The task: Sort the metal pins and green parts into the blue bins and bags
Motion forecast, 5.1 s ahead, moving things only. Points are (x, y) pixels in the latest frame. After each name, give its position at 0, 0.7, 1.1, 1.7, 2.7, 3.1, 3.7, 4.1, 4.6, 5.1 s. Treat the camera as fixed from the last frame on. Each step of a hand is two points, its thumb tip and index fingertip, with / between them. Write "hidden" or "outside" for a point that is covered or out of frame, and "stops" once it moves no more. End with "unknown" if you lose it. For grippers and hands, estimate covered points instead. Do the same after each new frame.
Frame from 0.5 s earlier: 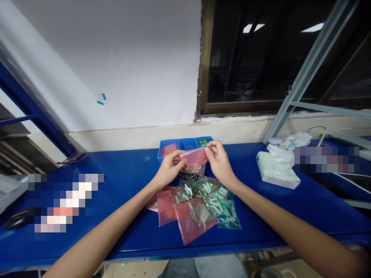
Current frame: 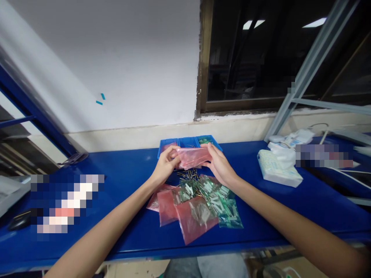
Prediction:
pink plastic bag: (193, 158) (190, 159) (195, 163) (191, 161) (188, 154) (195, 157) (186, 154) (171, 130) (170, 143) (170, 149)
left hand: (185, 156)/(182, 152) (183, 155)/(181, 152) (184, 156)/(186, 152) (188, 156)/(188, 155) (188, 155)/(186, 159) (181, 155)/(190, 150) (189, 156)/(185, 153) (165, 132)/(160, 126) (164, 145)/(162, 150) (163, 147)/(167, 147)
right hand: (206, 145)/(201, 147) (200, 155)/(197, 150) (202, 153)/(199, 150) (202, 151)/(197, 147) (200, 150)/(199, 150) (199, 154)/(198, 149) (197, 149)/(198, 153) (177, 135)/(178, 134) (170, 133)/(168, 132) (171, 148)/(171, 148)

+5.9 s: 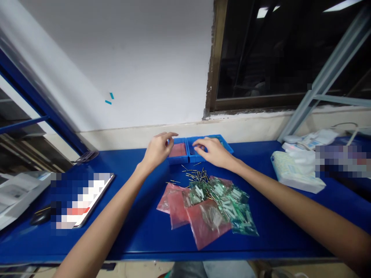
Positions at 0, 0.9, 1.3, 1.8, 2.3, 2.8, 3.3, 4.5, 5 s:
left hand: (174, 142)/(180, 136) (187, 169)/(194, 170) (186, 171)/(194, 170) (185, 169)/(189, 171) (182, 169)/(187, 171) (180, 168)/(183, 171) (191, 169)/(191, 169) (202, 170)/(204, 166) (199, 170)/(202, 166)
right hand: (195, 149)/(190, 148) (205, 172)/(200, 172) (204, 173)/(201, 174) (205, 172)/(202, 173) (205, 172)/(202, 172) (205, 172)/(202, 172) (205, 171)/(200, 170) (201, 172)/(202, 173) (206, 172)/(204, 176)

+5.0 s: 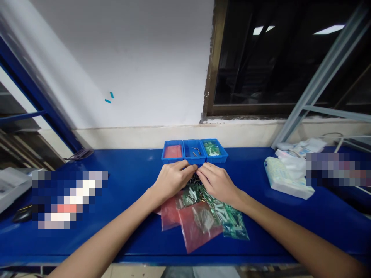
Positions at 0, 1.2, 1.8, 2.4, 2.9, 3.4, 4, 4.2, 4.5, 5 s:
metal pins: hidden hidden hidden (193, 166) (194, 166) (194, 167) (194, 165) (194, 162) (193, 158) (193, 153)
left hand: (193, 171)/(196, 168) (173, 166)/(178, 166) (177, 166)/(178, 168) (191, 170)/(190, 166) (191, 172)/(193, 170) (195, 168)/(194, 166) (191, 165)/(191, 160) (191, 170)/(195, 164) (192, 171)/(194, 169) (195, 168)/(193, 168)
right hand: (199, 173)/(197, 177) (204, 159)/(202, 163) (198, 170)/(197, 172) (197, 172)/(196, 178) (196, 173)/(197, 179) (196, 171)/(194, 175) (200, 167)/(196, 170) (197, 168)/(198, 176) (195, 171)/(198, 179) (193, 171)/(193, 175)

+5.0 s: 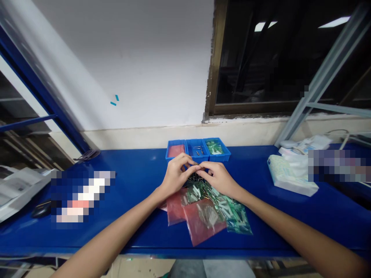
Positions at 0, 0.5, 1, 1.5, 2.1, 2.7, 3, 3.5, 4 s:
left hand: (199, 166)/(197, 166) (191, 164)/(191, 162) (189, 170)/(194, 167) (187, 170)/(196, 169) (189, 170)/(194, 167) (189, 170)/(195, 169) (190, 169)/(195, 168) (191, 166)/(195, 164) (190, 162)/(198, 162)
right hand: (198, 170)/(198, 173) (200, 152)/(201, 154) (204, 168)/(201, 170) (201, 170)/(194, 166) (201, 170)/(196, 168) (200, 169)/(194, 169) (198, 171)/(193, 171) (202, 168)/(194, 165) (200, 165)/(199, 169)

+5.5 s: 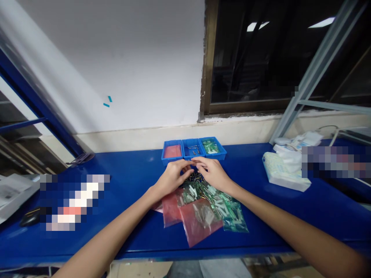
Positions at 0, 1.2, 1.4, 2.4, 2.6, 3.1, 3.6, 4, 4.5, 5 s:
left hand: (193, 170)/(197, 165) (183, 158)/(187, 155) (184, 157)/(188, 156) (184, 158)/(187, 158) (184, 158)/(188, 158) (184, 158)/(188, 158) (184, 158)/(188, 157) (190, 171)/(193, 170) (185, 172)/(189, 173) (185, 169)/(188, 172)
right hand: (197, 166)/(190, 161) (207, 156)/(202, 156) (208, 156)/(203, 156) (205, 157)/(202, 157) (205, 156)/(202, 157) (205, 156)/(202, 157) (205, 157)/(202, 157) (197, 168)/(196, 170) stops

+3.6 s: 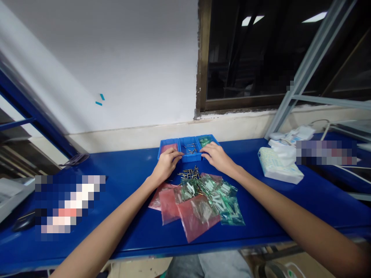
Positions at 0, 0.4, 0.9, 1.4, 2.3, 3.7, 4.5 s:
left hand: (182, 156)/(185, 155) (187, 168)/(191, 168) (183, 170)/(187, 170) (183, 167)/(186, 169) (187, 159)/(190, 162) (187, 161)/(188, 161) (188, 163)/(192, 161)
right hand: (202, 154)/(199, 154) (195, 166)/(194, 167) (194, 169)/(194, 172) (194, 168)/(193, 170) (193, 163)/(192, 164) (191, 159)/(191, 166) (191, 163)/(191, 166)

